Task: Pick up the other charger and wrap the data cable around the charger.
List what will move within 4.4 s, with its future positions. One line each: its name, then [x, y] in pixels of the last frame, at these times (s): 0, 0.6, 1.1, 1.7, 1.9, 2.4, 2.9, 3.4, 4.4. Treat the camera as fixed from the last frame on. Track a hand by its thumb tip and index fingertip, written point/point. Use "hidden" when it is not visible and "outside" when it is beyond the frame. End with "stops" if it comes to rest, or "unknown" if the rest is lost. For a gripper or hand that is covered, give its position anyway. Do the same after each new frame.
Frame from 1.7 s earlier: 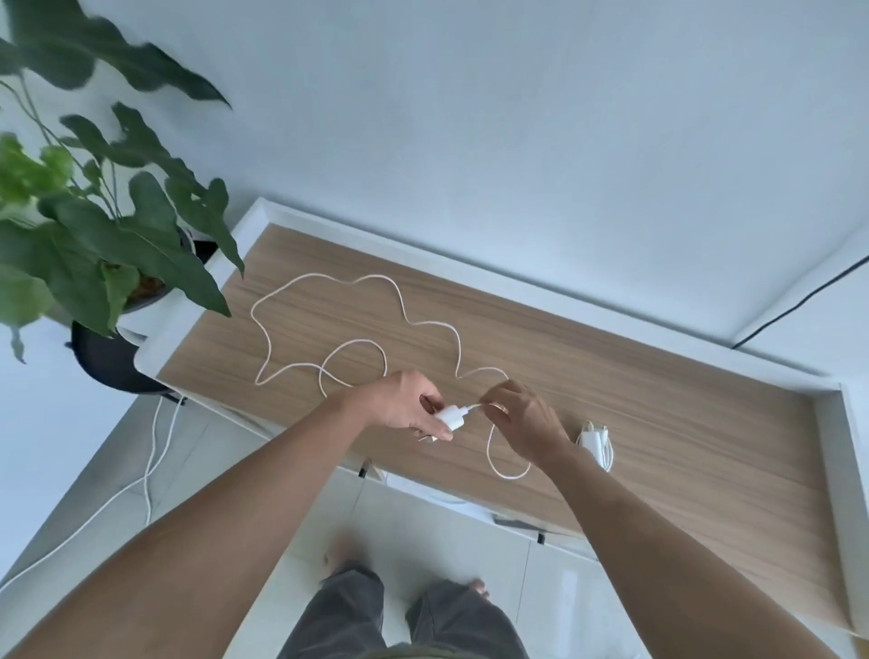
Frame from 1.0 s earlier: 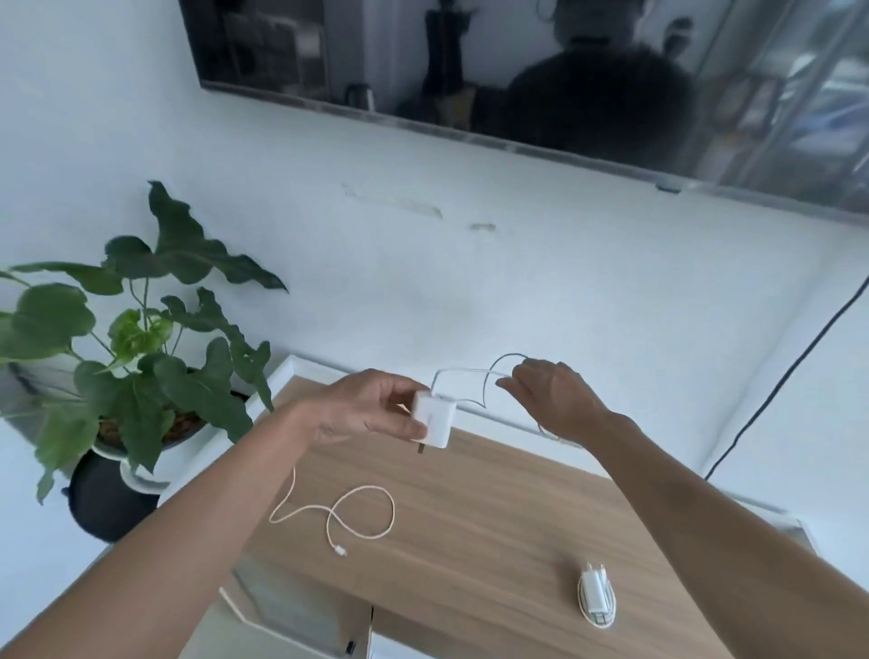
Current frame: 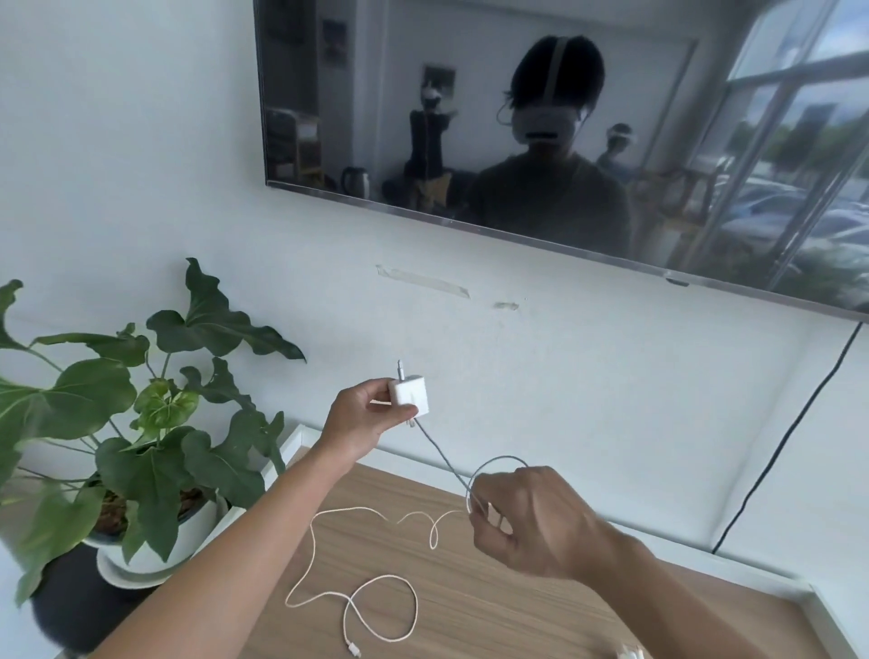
white charger with long white cable: [410, 397] [439, 459] [446, 346] [431, 401] [457, 424] [465, 370] [392, 360] [424, 411] [462, 382]
left hand: [413, 412]/[409, 391] [434, 476]/[446, 450] [451, 369]/[452, 348] [435, 422]/[440, 403] [453, 442]/[469, 412] [458, 394]/[467, 356] [395, 372]/[396, 352] [427, 427]/[434, 409] [454, 404]/[467, 375]
right hand: [477, 513]/[491, 517] [481, 363]/[489, 376] [480, 379]/[489, 416] [474, 390]/[473, 397] [480, 370]/[487, 372] [490, 403]/[482, 432] [450, 481]/[480, 507] [469, 412]/[465, 417] [484, 394]/[482, 420]

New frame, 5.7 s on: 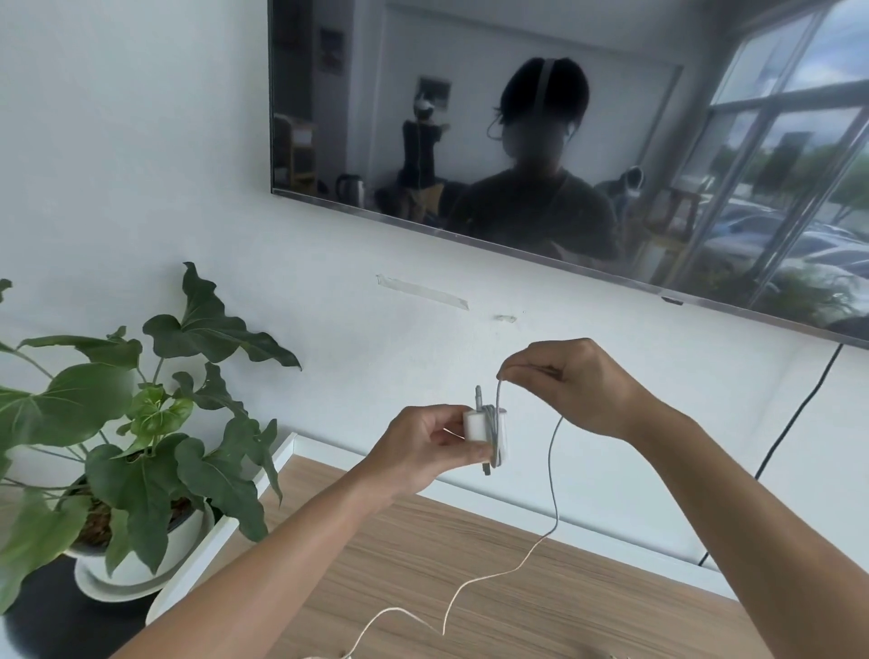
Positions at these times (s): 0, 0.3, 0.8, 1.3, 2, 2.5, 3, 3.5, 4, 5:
white charger with long white cable: [485, 433] [497, 434] [466, 390] [483, 408] [510, 456] [521, 434] [482, 416] [497, 442] [512, 483] [477, 426]
left hand: [489, 451]/[494, 429] [494, 450]/[501, 433] [466, 410]/[471, 395] [489, 423]/[485, 407] [513, 471]/[516, 450] [513, 456]/[526, 435] [484, 431]/[485, 416] [499, 462]/[500, 449] [498, 494]/[507, 479] [475, 437]/[479, 422]
right hand: [510, 372]/[502, 378] [512, 390]/[524, 392] [495, 452]/[487, 473] [516, 447]/[539, 471] [535, 427]/[546, 417] [525, 448]/[529, 465] [511, 475]/[517, 497] [540, 467]/[542, 482] [529, 444]/[546, 435] [518, 506]/[532, 528]

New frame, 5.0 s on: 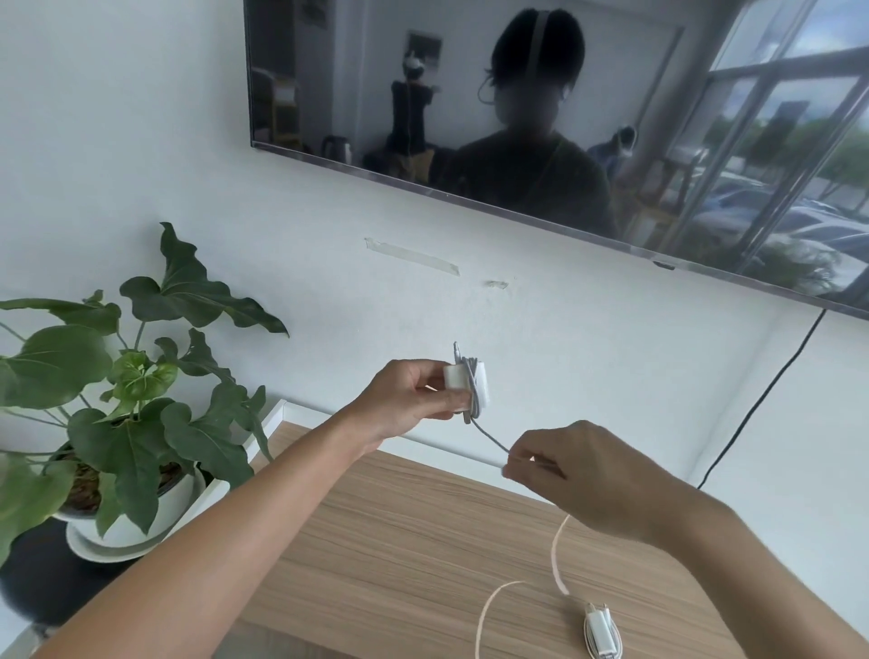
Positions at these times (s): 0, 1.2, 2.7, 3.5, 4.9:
white charger with long white cable: [467, 387] [525, 408] [514, 434] [468, 365] [515, 406]
left hand: [465, 399]/[469, 384] [505, 432]/[527, 390] [491, 449]/[515, 416] [469, 382]/[474, 368] [499, 426]/[517, 389]
right hand: [507, 462]/[520, 483] [539, 387]/[540, 412] [531, 372]/[539, 371] [506, 451]/[525, 486] [522, 368]/[530, 387]

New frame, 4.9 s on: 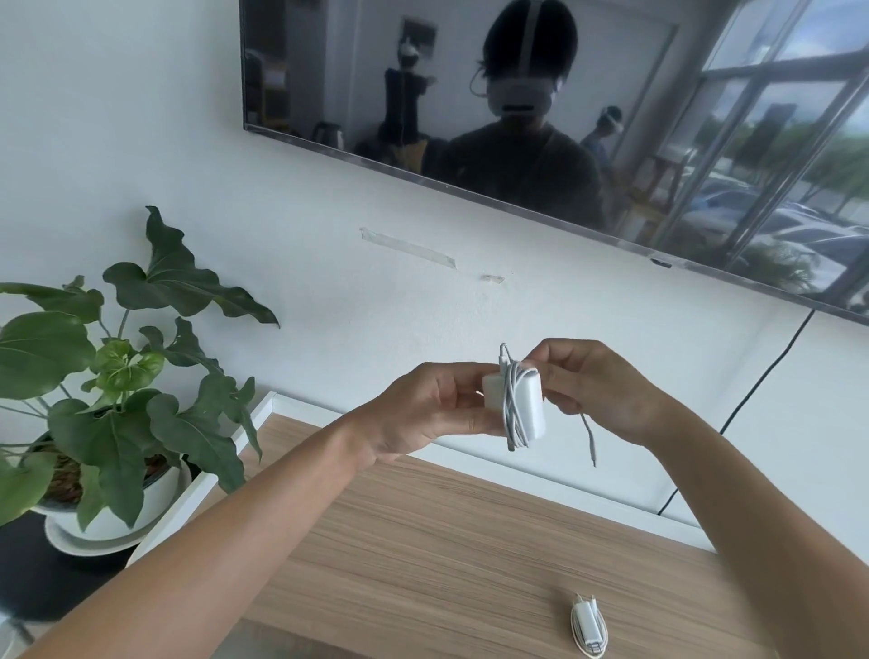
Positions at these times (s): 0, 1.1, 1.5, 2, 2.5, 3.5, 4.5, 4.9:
white charger with long white cable: [515, 402] [487, 357] [493, 357] [495, 359] [492, 351] [488, 347] [515, 393] [526, 390]
left hand: [498, 422]/[516, 385] [494, 378]/[473, 361] [497, 377]/[477, 358] [504, 383]/[479, 342] [500, 372]/[478, 341] [497, 365]/[479, 341] [506, 396]/[516, 378] [519, 379]/[535, 364]
right hand: [523, 364]/[530, 384] [545, 418]/[550, 437] [540, 390]/[542, 392] [543, 364]/[533, 370] [525, 356]/[524, 355] [522, 366]/[509, 349] [534, 424]/[532, 370] [543, 424]/[544, 370]

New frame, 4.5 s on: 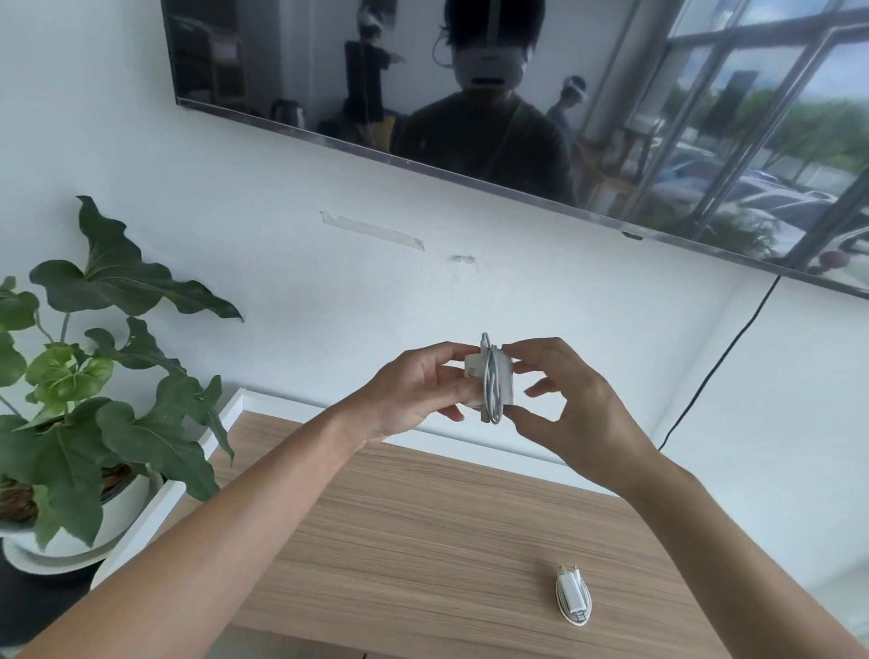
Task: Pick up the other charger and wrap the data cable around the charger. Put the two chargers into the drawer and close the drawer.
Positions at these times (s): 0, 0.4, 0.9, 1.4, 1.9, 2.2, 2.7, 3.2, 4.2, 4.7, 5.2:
white charger with long white cable: [489, 379] [498, 375] [497, 389] [506, 413] [541, 472] [555, 530] [531, 591] stops
left hand: [479, 383]/[489, 363] [491, 365]/[507, 348] [493, 362]/[504, 367] [492, 381]/[511, 390] [522, 439]/[522, 453] [495, 496]/[486, 504] [462, 574]/[447, 556] outside outside [341, 656]/[361, 656] outside
right hand: [508, 410]/[504, 355] [518, 409]/[516, 355] [516, 421]/[518, 365] [524, 446]/[526, 393] [554, 502]/[555, 454] [564, 556]/[562, 511] [542, 611]/[534, 571] [546, 616]/[536, 578] [436, 595]/[456, 560] stops

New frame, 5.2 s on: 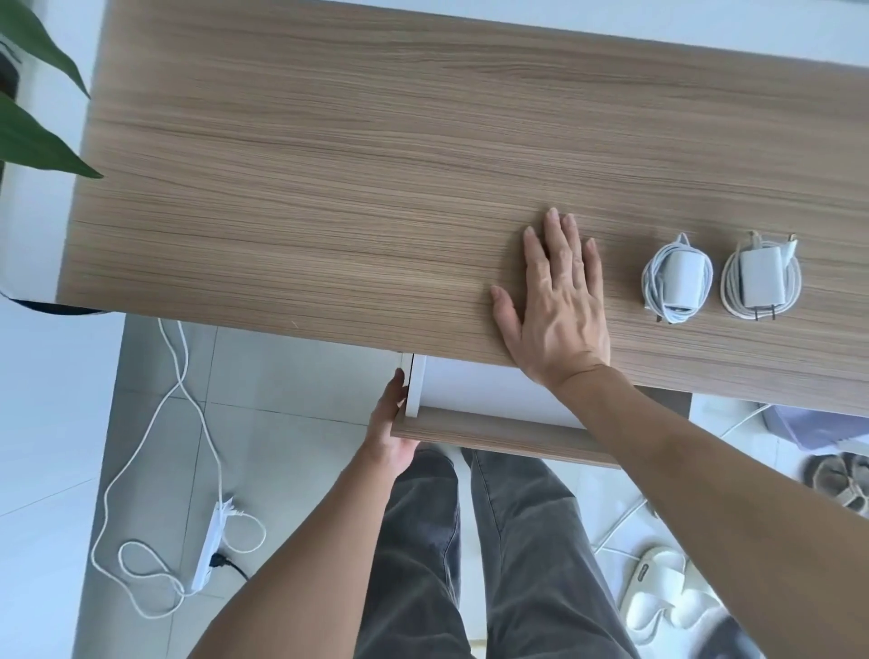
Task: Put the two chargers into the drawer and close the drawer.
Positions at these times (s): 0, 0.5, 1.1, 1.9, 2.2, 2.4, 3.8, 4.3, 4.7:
white charger with long white cable: [679, 280] [679, 280] [679, 280] [679, 280] [679, 280] [682, 281] [601, 336] [521, 438] [507, 440]
white charger with coiled cable: [762, 277] [762, 277] [762, 277] [762, 277] [762, 277] [755, 275] [691, 333] [608, 451] [564, 450]
white drawer with wooden front: [536, 414] [548, 431] [541, 447] [542, 454] stops
left hand: [403, 370]/[432, 383] [409, 409]/[408, 408] [475, 472]/[449, 485] [561, 431]/[541, 430] [668, 332]/[648, 287] [695, 317]/[697, 248] [621, 379]/[623, 313] [534, 475]/[537, 419] [519, 470]/[515, 419]
right hand: [502, 284]/[541, 229] [525, 313]/[538, 277] [578, 485]/[587, 518] [652, 442]/[649, 449] [763, 338]/[775, 315] [759, 312]/[792, 261] [683, 363]/[722, 316] [601, 480]/[630, 438] [561, 472]/[570, 437]

